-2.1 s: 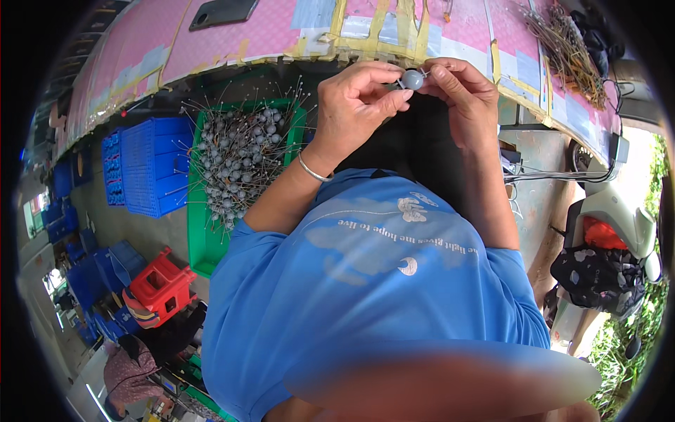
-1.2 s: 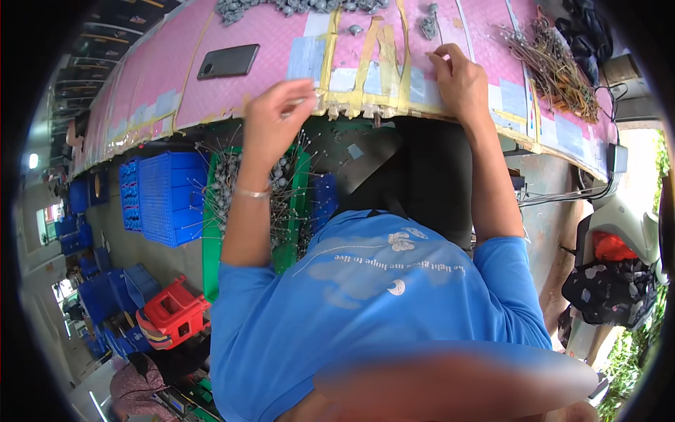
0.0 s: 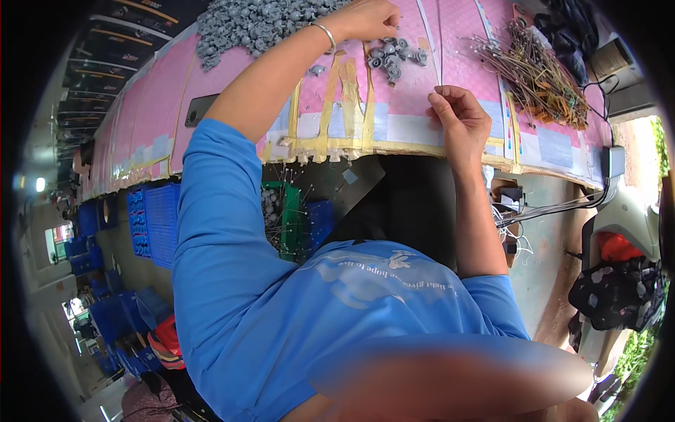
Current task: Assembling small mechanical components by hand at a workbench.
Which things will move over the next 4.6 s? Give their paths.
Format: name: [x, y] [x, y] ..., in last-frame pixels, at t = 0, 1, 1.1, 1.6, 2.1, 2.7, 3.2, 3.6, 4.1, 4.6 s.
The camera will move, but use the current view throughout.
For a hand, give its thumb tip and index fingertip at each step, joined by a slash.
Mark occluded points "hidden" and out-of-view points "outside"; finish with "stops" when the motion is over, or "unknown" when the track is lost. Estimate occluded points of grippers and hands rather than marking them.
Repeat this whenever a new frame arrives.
thin wire with end bead: [440, 63] [457, 67] [452, 62] [467, 82] [412, 140] [409, 147] [374, 158] [391, 226] [383, 193] [388, 217]
gray plastic housing half: hidden [395, 63] [403, 67] [354, 127] [377, 146] [373, 152] [376, 164] [385, 184] [374, 173] [361, 173]
left hand: [391, 34]/[387, 29] [401, 72]/[400, 59] [406, 75]/[403, 65] [358, 131]/[363, 115] [375, 160]/[381, 127] [369, 156]/[378, 133] [366, 159]/[383, 144] [375, 174]/[388, 167] [375, 191]/[376, 154] [365, 189]/[364, 158]
right hand: [433, 97]/[435, 91] [432, 103]/[434, 99] [431, 105]/[433, 101] [432, 117]/[430, 112] [395, 174]/[395, 165] [394, 183]/[392, 173] [392, 179]/[389, 168] [395, 155]/[385, 156] [383, 146]/[377, 150] [394, 88]/[387, 77]

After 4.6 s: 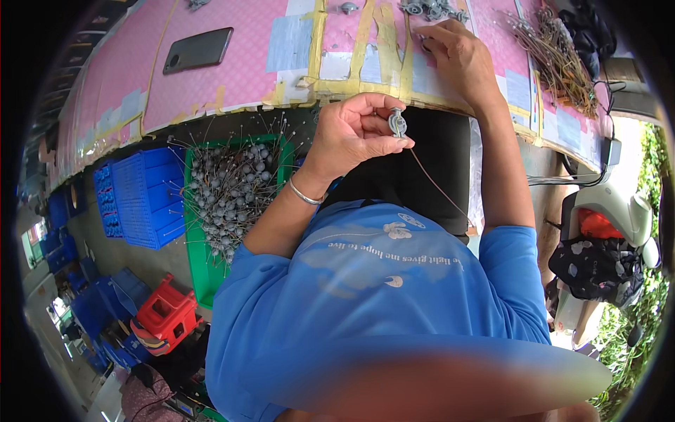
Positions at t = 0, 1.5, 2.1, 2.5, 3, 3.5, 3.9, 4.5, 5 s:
thin wire with end bead: [427, 175] [434, 159] [438, 148] [441, 144] [445, 139] [381, 203] hidden hidden hidden
gray plastic housing half: [398, 124] [409, 127] [424, 125] [428, 108] [414, 143] [382, 151] [229, 193] hidden hidden
gray plastic domed cap: [426, 43] [420, 125] [429, 124] [431, 108] [416, 142] [384, 150] [230, 191] hidden hidden
left hand: [403, 142]/[401, 108] [415, 142]/[410, 111] [422, 139]/[427, 110] [431, 137]/[427, 95] [408, 158]/[402, 138] [375, 168]/[368, 151] [222, 201]/[218, 189] [375, 21]/[375, 8] [429, 1]/outside
right hand: [431, 41]/[423, 28] [430, 138]/[426, 118] [442, 129]/[432, 111] [443, 107]/[422, 95] [429, 150]/[424, 131] [404, 154]/[391, 138] [367, 169]/[347, 145] [382, 168]/[370, 156] [439, 156]/[425, 139]

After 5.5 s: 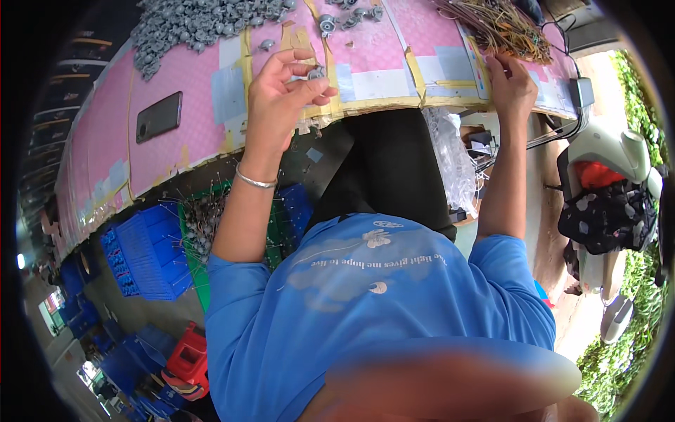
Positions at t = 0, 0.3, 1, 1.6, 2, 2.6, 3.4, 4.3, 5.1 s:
gray plastic housing half: [316, 74] [348, 133] [340, 116] [347, 130] [364, 154] [346, 144] [338, 149] [339, 146] [354, 123]
thin wire with end bead: hidden [429, 26] [377, 82] [394, 186] [415, 181] [394, 162] [401, 160] hidden hidden
gray plastic domed cap: [327, 23] [327, 23] [327, 23] hidden hidden hidden [321, 47] [343, 145] [355, 122]
left hand: [324, 79]/[317, 64] [356, 137]/[355, 118] [339, 123]/[339, 96] [334, 126]/[348, 110] [354, 143]/[366, 137] [352, 159]/[344, 124] [346, 162]/[339, 133] [348, 154]/[337, 131] [364, 144]/[350, 107]
right hand: [490, 60]/[498, 55] [424, 32]/[430, 29] [367, 120]/[370, 121] [373, 129]/[367, 121] [375, 117]/[362, 120] [347, 109]/[340, 114] [329, 48]/[323, 38] [353, 148]/[346, 136] [365, 113]/[350, 113]

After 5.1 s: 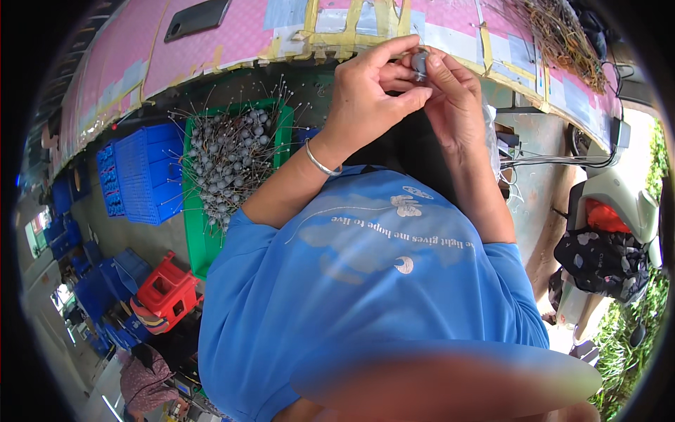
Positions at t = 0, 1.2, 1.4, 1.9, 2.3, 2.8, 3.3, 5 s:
gray plastic housing half: [419, 65] [322, 113] hidden hidden hidden hidden hidden hidden
gray plastic domed cap: [422, 64] [325, 111] hidden hidden hidden hidden hidden hidden
gray plastic housing half: hidden hidden hidden hidden outside [406, 46] [399, 55] [414, 101]
thin wire with end bead: hidden hidden hidden [508, 36] [522, 45] [463, 16] [455, 38] [449, 144]
left hand: [423, 90]/[420, 49] [309, 125]/[305, 110] [214, 155]/[207, 142] outside outside [411, 55]/[415, 36] [396, 65]/[403, 39] [410, 91]/[419, 84]
right hand: [434, 59]/[416, 55] [362, 105]/[349, 92] [394, 92]/[384, 74] [518, 59]/[526, 56] [533, 63]/[536, 61] [451, 25]/[447, 23] [428, 69]/[428, 63] [441, 78]/[428, 75]

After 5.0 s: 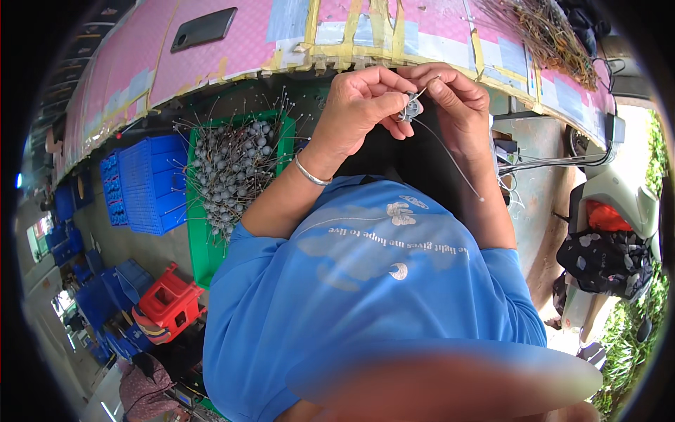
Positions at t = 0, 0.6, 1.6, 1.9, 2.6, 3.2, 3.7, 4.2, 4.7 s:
gray plastic housing half: [410, 108] [411, 99] [382, 98] [379, 84] [388, 95] [409, 87] [398, 91] [362, 116] hidden
thin wire with end bead: [445, 148] [454, 166] [431, 134] [419, 115] hidden hidden [413, 85] [381, 136] hidden
gray plastic domed cap: hidden hidden [414, 0] [394, 67] [394, 94] [412, 85] [400, 89] [364, 113] hidden
left hand: [406, 98]/[414, 91] [408, 110]/[411, 85] [385, 115]/[385, 84] [385, 101]/[378, 67] [391, 104]/[392, 82] [412, 110]/[410, 73] [392, 105]/[385, 93] [347, 125]/[347, 111] [230, 194]/[216, 173]
right hand: [435, 84]/[423, 82] [414, 80]/[407, 81] [415, 3]/outside [403, 74]/[399, 59] [403, 101]/[398, 89] [420, 84]/[402, 75] [425, 78]/[415, 69] [374, 111]/[361, 101] [336, 132]/[322, 125]

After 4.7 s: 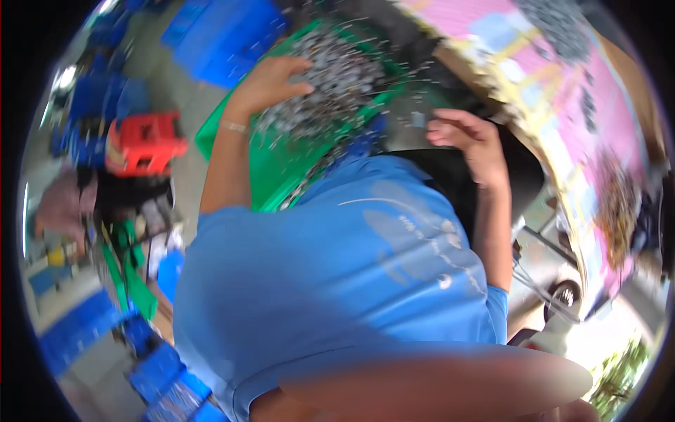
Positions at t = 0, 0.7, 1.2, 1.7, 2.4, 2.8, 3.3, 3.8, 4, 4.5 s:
gray plastic housing half: hidden hidden [551, 104] [516, 108] [515, 128] [516, 166] [525, 151] [502, 149] [500, 152] [500, 147]
thin wire with end bead: hidden hidden [587, 164] [538, 92] [503, 137] [510, 220] [537, 215] [533, 193] [529, 195] [522, 188]
gray plastic domed cap: hidden hidden [592, 129] [592, 129] [592, 129] [592, 129] [592, 129] [580, 85] [580, 89] [573, 103]
left hand: [310, 93]/[314, 68] [575, 108]/[580, 113] [550, 102]/[558, 103] [515, 110]/[523, 102] [515, 115]/[524, 121] [517, 154]/[525, 160] [519, 154]/[533, 143] [494, 159]/[510, 141] stops
right hand: [442, 128]/[435, 114] [532, 190]/[532, 177] [589, 186]/[591, 188] [538, 128]/[533, 126] [501, 155]/[506, 150] [534, 159]/[529, 146] [532, 142]/[526, 134] [578, 97]/[578, 102] [577, 90]/[579, 91] [571, 107]/[576, 101]

